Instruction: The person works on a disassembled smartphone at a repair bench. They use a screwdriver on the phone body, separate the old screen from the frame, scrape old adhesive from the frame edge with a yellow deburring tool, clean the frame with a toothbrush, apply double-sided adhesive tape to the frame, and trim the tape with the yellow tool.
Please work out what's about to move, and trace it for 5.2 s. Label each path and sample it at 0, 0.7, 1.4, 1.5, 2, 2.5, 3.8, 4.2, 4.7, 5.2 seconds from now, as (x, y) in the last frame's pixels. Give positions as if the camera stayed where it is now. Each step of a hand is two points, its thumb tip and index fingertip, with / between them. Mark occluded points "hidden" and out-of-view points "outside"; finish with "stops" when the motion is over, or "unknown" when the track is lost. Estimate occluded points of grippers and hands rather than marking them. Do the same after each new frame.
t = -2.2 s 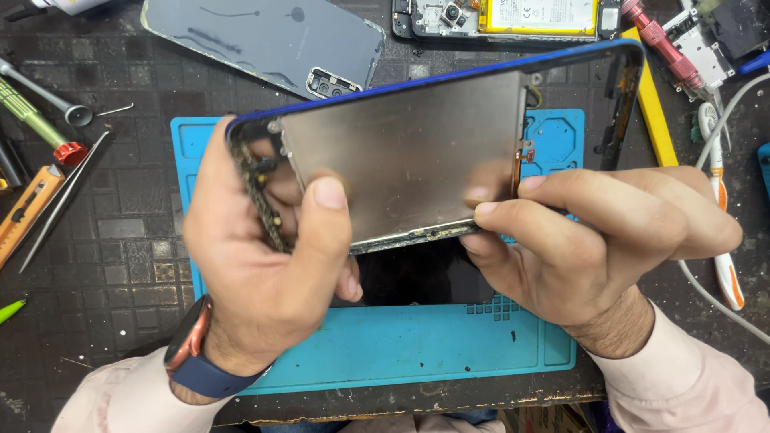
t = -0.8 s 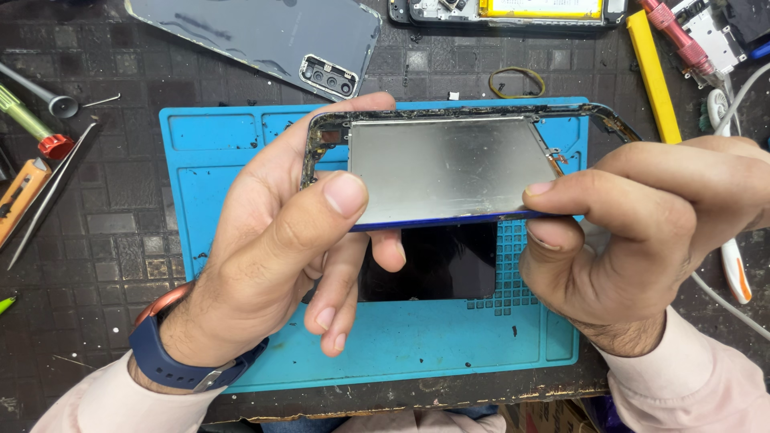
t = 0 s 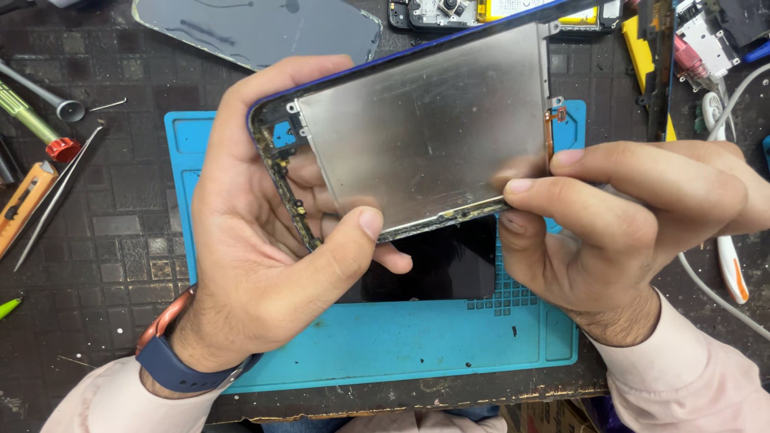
blue phone frame with metal plate: (445, 126) (464, 135) (481, 197) (481, 197) (476, 198) (468, 194) (401, 225) (388, 234) (399, 221) (413, 229)
left hand: (373, 209)/(324, 67) (375, 221)/(351, 129) (354, 210)/(393, 121) (351, 206)/(395, 125) (342, 200)/(400, 132) (342, 194)/(395, 130) (324, 195)/(376, 144) (381, 215)/(369, 187) (400, 226)/(369, 207) (421, 283)/(392, 208)
right hand: (508, 194)/(531, 188) (487, 212)/(521, 198) (515, 231)/(547, 231) (518, 231)/(548, 228) (521, 223)/(550, 224) (521, 222)/(547, 216) (454, 237)/(464, 258) (450, 217)/(443, 221) (447, 194)/(470, 181) (448, 187)/(459, 180)

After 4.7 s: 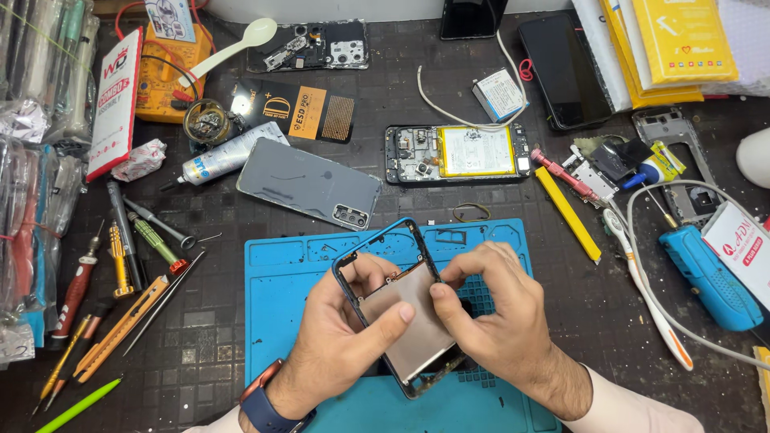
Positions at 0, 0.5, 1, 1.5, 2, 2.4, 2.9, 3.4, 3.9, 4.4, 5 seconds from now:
blue phone frame with metal plate: (403, 309) (415, 315) (429, 308) (427, 303) (431, 303) (424, 294) (395, 304) (425, 305) (420, 304) (392, 315) (394, 323)
yellow utility knife: (568, 214) (568, 214) (568, 214) (568, 214) (568, 214) (568, 214) (568, 214) (568, 214) (568, 214) (551, 184) (574, 170)
left hand: (404, 313)/(380, 299) (423, 359)/(397, 298) (388, 312)/(387, 248) (398, 288)/(389, 266) (401, 287)/(392, 269) (380, 292)/(376, 233) (408, 330)/(392, 228) (407, 325)/(396, 227) (409, 325)/(398, 225) (383, 288)/(400, 238) (368, 265)/(407, 256)
right hand: (440, 286)/(455, 275) (440, 281)/(448, 275) (439, 276)/(445, 264) (440, 274)/(448, 267) (445, 268)/(456, 264) (454, 262)/(459, 251) (445, 277)/(436, 267) (440, 271)/(429, 265) (443, 273)/(437, 264) (536, 212)/(563, 190) (596, 214)/(603, 189)

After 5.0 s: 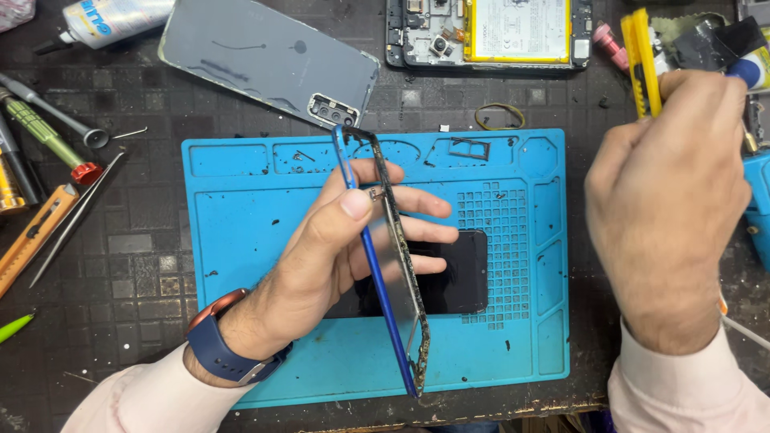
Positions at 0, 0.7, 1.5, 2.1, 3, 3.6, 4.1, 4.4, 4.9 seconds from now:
blue phone frame with metal plate: (386, 259) (396, 254) (402, 259) (402, 255) (403, 257) (400, 252) stops
yellow utility knife: (642, 70) (495, 186) (493, 187) (494, 186) (497, 185) stops
left hand: (357, 188)/(404, 175) (368, 187)/(406, 174) (381, 193)/(411, 185) (378, 194)/(413, 181) (376, 197)/(415, 183) unknown
right hand: (646, 133)/(667, 100) (462, 199)/(480, 180) (463, 197)/(475, 181) (464, 197)/(476, 181) (467, 197)/(478, 182) stops

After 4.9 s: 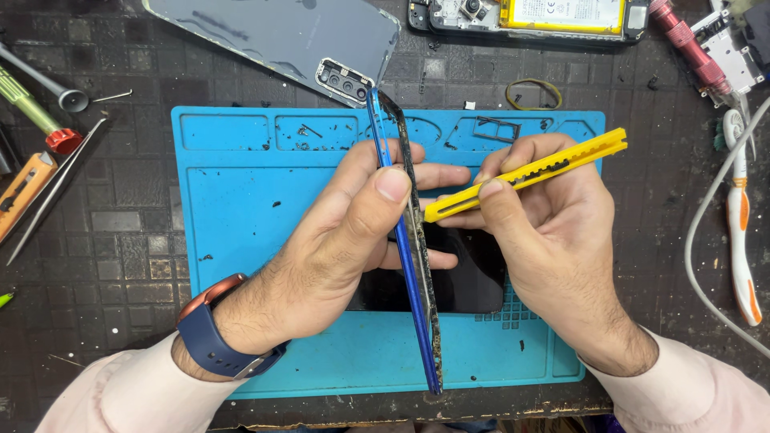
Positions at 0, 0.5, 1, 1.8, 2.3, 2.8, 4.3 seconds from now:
left hand: (381, 176)/(430, 156) (378, 175)/(427, 156) (382, 178)/(429, 155) (384, 180)/(430, 156) (387, 187)/(431, 157) (392, 192)/(433, 158) (395, 197)/(433, 158)

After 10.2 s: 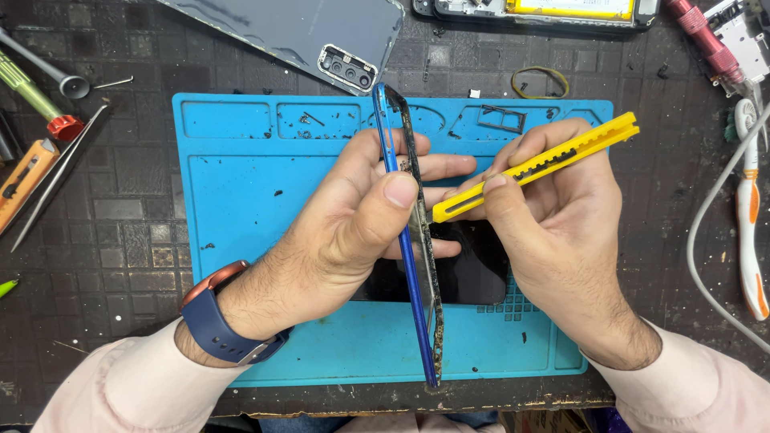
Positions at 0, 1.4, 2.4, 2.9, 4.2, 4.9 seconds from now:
blue phone frame with metal plate: (413, 235) (411, 231) (409, 231) (398, 235) (366, 241) (366, 270)
yellow utility knife: (535, 167) (539, 165) (537, 160) (644, 120) (673, 121) (673, 121)
white and orange toothbrush: (747, 206) (747, 206) (747, 206) (747, 206) (726, 139) (708, 198)
left hand: (395, 181)/(433, 144) (385, 173)/(425, 135) (387, 176)/(427, 137) (369, 166)/(420, 147) (339, 177)/(426, 153) (308, 211)/(395, 177)
right hand: (493, 177)/(519, 155) (493, 173)/(520, 151) (497, 168)/(522, 150) (591, 134)/(584, 80) (708, 173)/(735, 157) (633, 231)/(672, 199)

